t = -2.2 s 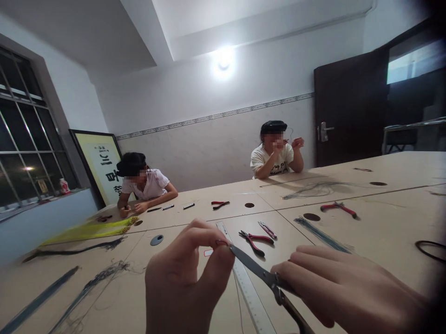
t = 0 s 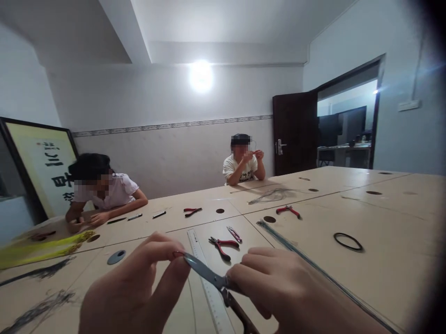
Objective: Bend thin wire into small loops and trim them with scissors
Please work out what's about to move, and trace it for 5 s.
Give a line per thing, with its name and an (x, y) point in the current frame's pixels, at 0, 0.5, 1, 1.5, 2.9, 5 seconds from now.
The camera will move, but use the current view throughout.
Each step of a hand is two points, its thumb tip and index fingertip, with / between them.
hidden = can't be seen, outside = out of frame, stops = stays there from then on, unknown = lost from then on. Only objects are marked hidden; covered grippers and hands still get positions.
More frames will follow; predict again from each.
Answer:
thin wire with small loop: (178, 254) (180, 255) (179, 254) (179, 254) (178, 255) (119, 266)
left hand: (184, 246)/(182, 258) (186, 248)/(189, 264) (186, 249)/(191, 262) (186, 249)/(191, 265) (188, 246)/(190, 261) (130, 269)/(108, 292)
right hand: (218, 333)/(237, 306) (219, 325)/(235, 313) (213, 330)/(234, 310) (215, 327)/(238, 312) (216, 322)/(232, 299) unknown

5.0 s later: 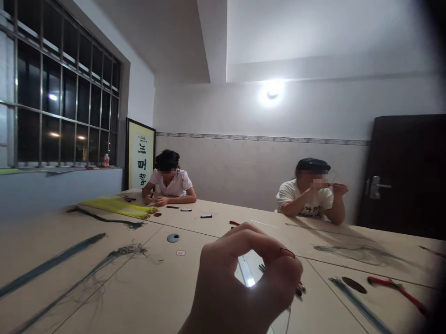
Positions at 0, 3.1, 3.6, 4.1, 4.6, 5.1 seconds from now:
metal scissors: hidden (317, 283) (300, 252) (402, 285) hidden hidden

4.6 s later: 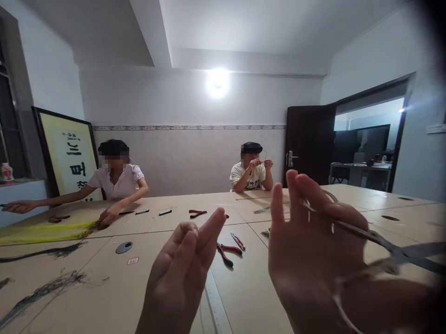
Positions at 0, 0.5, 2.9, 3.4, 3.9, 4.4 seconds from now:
metal scissors: (396, 257) (304, 235) (312, 198) (235, 255) (300, 270) (277, 281)
thin wire with small loop: hidden hidden hidden (192, 253) (206, 252) (208, 258)
left hand: (195, 227)/(202, 236) (191, 235)/(197, 224) unknown
right hand: (398, 247)/(330, 215) (329, 252)/(274, 217) (288, 218)/(271, 171) (218, 275)/(223, 270) (221, 259)/(214, 255) (221, 259)/(223, 272)

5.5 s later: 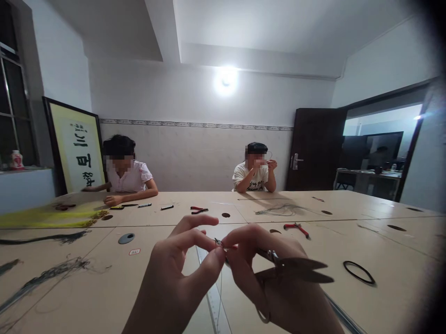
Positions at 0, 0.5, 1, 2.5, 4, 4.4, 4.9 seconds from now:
metal scissors: (282, 265) (258, 269) (270, 235) (264, 234) (232, 223) (259, 257) (229, 225)
thin wire with small loop: (220, 244) (216, 246) (222, 243) (220, 241) (203, 237) (203, 238) (195, 239)
left hand: (219, 243)/(220, 265) (211, 244)/(213, 263) (214, 241)/(218, 255) (217, 240)/(223, 252) (199, 238)/(205, 258) (206, 226)/(204, 235) (195, 235)/(198, 258)
right hand: (227, 247)/(227, 254) (217, 259)/(224, 260) (230, 235)/(228, 239) (220, 232)/(223, 229) (215, 245)/(213, 235) (230, 280)/(229, 243) (220, 246)/(236, 263)

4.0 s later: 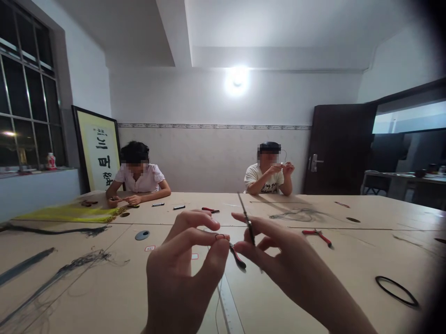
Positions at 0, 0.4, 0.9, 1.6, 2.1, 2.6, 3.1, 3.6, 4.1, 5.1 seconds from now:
metal scissors: (249, 225) (281, 261) (246, 227) (230, 295) (229, 300) (229, 301) (227, 301) (224, 300) (262, 236) (256, 260)
thin wire with small loop: (222, 237) (223, 237) (214, 238) (224, 245) (226, 245) (226, 244) (225, 243) (218, 246) (218, 229) (221, 230)
left hand: (218, 237)/(225, 257) (225, 226)/(223, 235) (214, 235)/(218, 257) (219, 242)/(225, 264) (222, 240)/(227, 261) (222, 241)/(226, 261) (219, 239)/(225, 262) (215, 241)/(219, 262) (216, 228)/(226, 242) (220, 229)/(227, 244)
right hand: (232, 246)/(230, 236) (251, 282)/(248, 245) (237, 248)/(254, 266) (235, 327)/(243, 309) (238, 332)/(243, 310) (236, 332)/(241, 309) outside/(240, 310) outside/(239, 314) (244, 254)/(259, 258) (233, 304)/(247, 269)

